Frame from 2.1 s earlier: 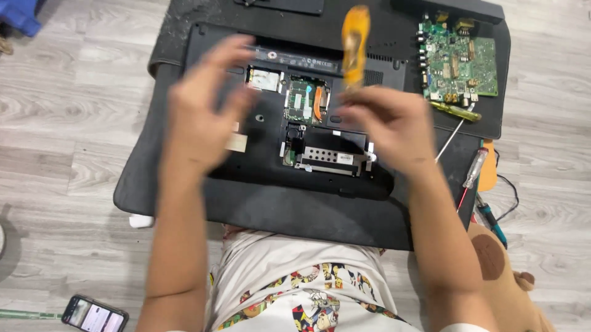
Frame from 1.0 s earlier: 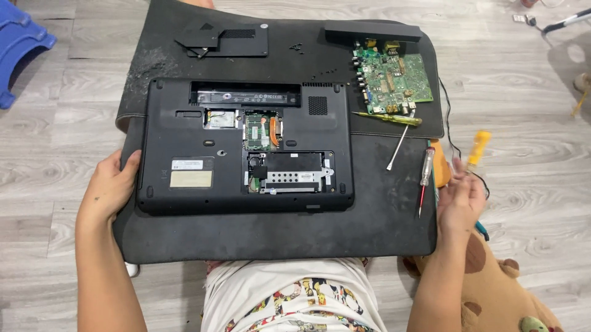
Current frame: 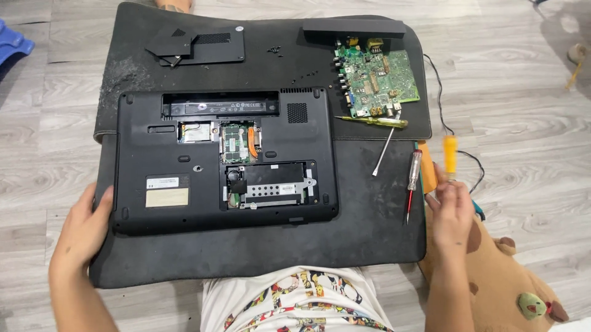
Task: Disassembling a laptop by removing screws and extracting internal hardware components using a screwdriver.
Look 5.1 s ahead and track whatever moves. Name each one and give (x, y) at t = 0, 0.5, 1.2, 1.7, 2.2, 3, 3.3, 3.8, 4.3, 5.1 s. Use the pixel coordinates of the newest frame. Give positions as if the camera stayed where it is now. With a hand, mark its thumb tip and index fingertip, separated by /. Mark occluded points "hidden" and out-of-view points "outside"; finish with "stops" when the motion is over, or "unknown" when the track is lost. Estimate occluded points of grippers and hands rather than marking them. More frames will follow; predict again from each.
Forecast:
yellow-handled screwdriver: (451, 166) (443, 194) (471, 179) (472, 164) (452, 147) (441, 157) (446, 161) (449, 158) (446, 156) hidden
small table covered with black mats: (262, 144) (259, 140) (261, 138) (258, 136) (262, 136) (268, 145) (269, 144) (271, 145) (270, 146) (281, 141)
left hand: (110, 195)/(112, 186) (68, 241)/(86, 239) (111, 245)/(112, 230) (118, 244)/(112, 218) (118, 236)/(122, 233) (113, 240)/(111, 237) (114, 240)/(112, 237) (115, 241)/(114, 244) (100, 244)/(105, 238) (80, 201)/(56, 167)
right hand: (447, 188)/(440, 192) (427, 232)/(441, 220) (437, 206)/(462, 205) (448, 184)/(459, 195) (434, 163)/(444, 174) (427, 181)/(434, 185) (437, 184)/(434, 182) (444, 180)/(444, 185) (440, 177)/(437, 180) (482, 141)/(472, 135)

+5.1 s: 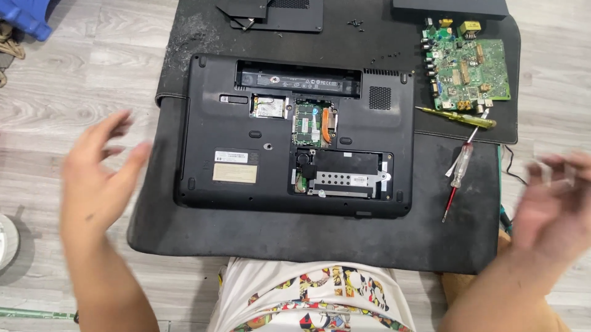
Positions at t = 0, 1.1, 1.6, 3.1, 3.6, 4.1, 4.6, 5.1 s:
yellow-handled screwdriver: hidden (465, 181) (440, 190) (433, 181) (431, 181) (428, 185) (422, 193) (422, 193)
small black laptop access cover: (240, 8) (240, 8) (260, 9) (281, 113) (284, 113) (281, 113) (276, 106) (279, 109)
left hand: (146, 151)/(127, 111) (326, 207)/(320, 172) (250, 24)/outside (281, 126)/(288, 100) (284, 125)/(291, 102) (283, 126)/(287, 100) (271, 104)/(274, 90) (240, 77)/(244, 62)
right hand: (586, 174)/(575, 166) (450, 199)/(438, 209) (427, 206)/(426, 211) (435, 197)/(426, 201) (434, 197)/(424, 201) (339, 150)/(332, 120) (304, 126)/(293, 109) (304, 125)/(287, 112)

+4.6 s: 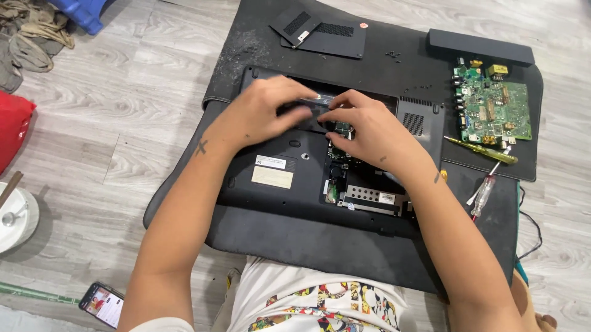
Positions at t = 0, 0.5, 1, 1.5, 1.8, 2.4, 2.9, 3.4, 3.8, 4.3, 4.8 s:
yellow-handled screwdriver: (444, 179) (444, 179) (444, 179) (444, 179) (444, 179) (441, 96) (355, 90) (354, 90) (350, 91) (361, 91) (362, 95)
small black laptop access cover: (309, 115) (311, 119) (309, 120) (316, 126) (318, 128) (318, 126) (315, 123) stops
left hand: (307, 112)/(312, 100) (281, 85)/(287, 73) (292, 99)/(295, 84) (309, 134)/(322, 116) (310, 132)/(317, 124) (316, 134)/(316, 126) (313, 137)/(317, 118) (314, 135)/(314, 119) stops
right hand: (333, 137)/(325, 120) (332, 136)/(318, 122) (331, 141)/(318, 103) (464, 192)/(474, 173) (433, 216)/(448, 172) (404, 111)/(433, 58) (343, 99)/(354, 70) (338, 99)/(349, 65) (327, 106)/(343, 49) (343, 90)/(343, 59) (351, 82)/(349, 55)

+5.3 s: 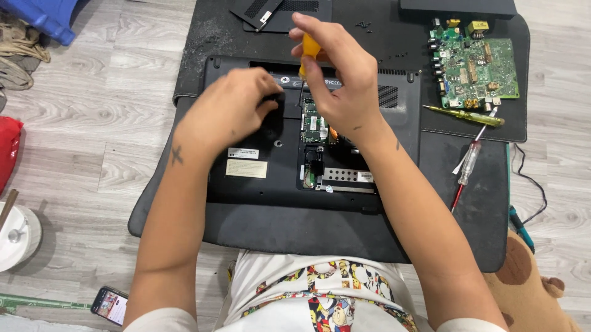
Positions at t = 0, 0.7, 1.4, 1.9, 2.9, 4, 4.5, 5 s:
yellow-handled screwdriver: (307, 63) (302, 53) (297, 55) (305, 60) (302, 64) (296, 73) (307, 68) (317, 69)
left hand: (269, 105)/(274, 94) (312, 145)/(280, 90) (311, 142)/(280, 91) (311, 141)/(282, 90) (312, 141)/(284, 92) (314, 140)/(286, 93) (315, 142)/(287, 94) (314, 145)/(288, 96)
right hand: (305, 60)/(294, 20) (302, 54)/(297, 6) (275, 65)/(277, 22) (305, 45)/(289, 20) (271, 74)/(281, 42) (287, 67)/(277, 39) (285, 71)/(285, 42) (288, 68)/(296, 38)

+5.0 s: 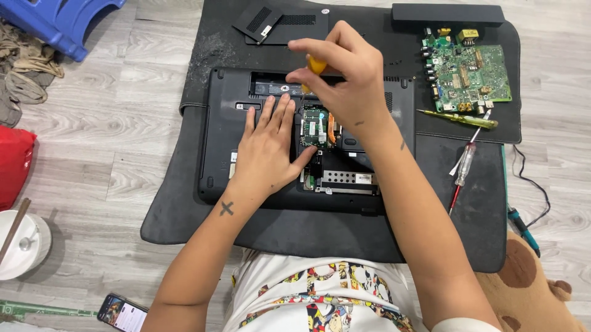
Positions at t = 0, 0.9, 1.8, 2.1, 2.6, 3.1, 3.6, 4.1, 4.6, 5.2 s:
yellow-handled screwdriver: (311, 74) (310, 74) (306, 75) (301, 75) (304, 78) (302, 82) (306, 78) (312, 75) (314, 76) (318, 76)
left hand: (312, 148)/(287, 102) (313, 143)/(292, 101) (290, 126)/(285, 104) (283, 128)/(285, 103) (294, 127)/(291, 101) stops
right hand: (286, 74)/(291, 47) (293, 64)/(292, 43) (283, 90)/(290, 54) (301, 79)/(297, 24) (305, 75)/(290, 33) (307, 91)/(285, 47) (309, 84)/(288, 46) (313, 75)/(297, 38) (313, 82)/(303, 41) (299, 80)/(309, 30)

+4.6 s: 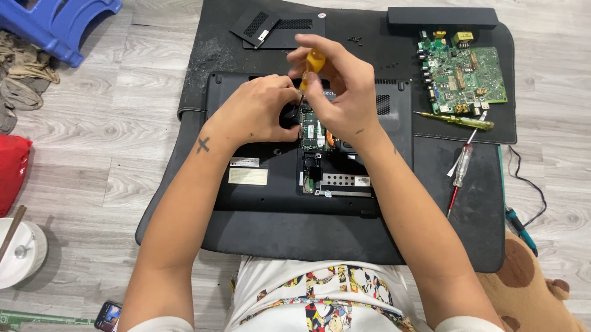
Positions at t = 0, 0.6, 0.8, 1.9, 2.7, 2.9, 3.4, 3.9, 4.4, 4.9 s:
yellow-handled screwdriver: (309, 74) (313, 74) (310, 71) (306, 75) (306, 78) (306, 77) (338, 64) (357, 73) (328, 95) (330, 93)
small black laptop access cover: (289, 117) (288, 116) (288, 117) (288, 118) (289, 119) (288, 118) (282, 113) (262, 102) stops
left hand: (296, 129)/(293, 105) (295, 127)/(293, 106) (296, 128)/(293, 106) (296, 128)/(293, 106) (295, 127)/(293, 106) (296, 131)/(293, 107) (294, 125)/(298, 102) (255, 85)/(275, 61) (246, 80)/(268, 58) (248, 83)/(259, 56)
right hand: (309, 80)/(298, 40) (295, 79)/(304, 30) (309, 72)/(305, 27) (295, 81)/(300, 39) (283, 91)/(290, 51) (308, 80)/(301, 32) (350, 42)/(368, 6) (357, 43)/(349, 16) (302, 99)/(296, 89) (303, 95)/(296, 81)

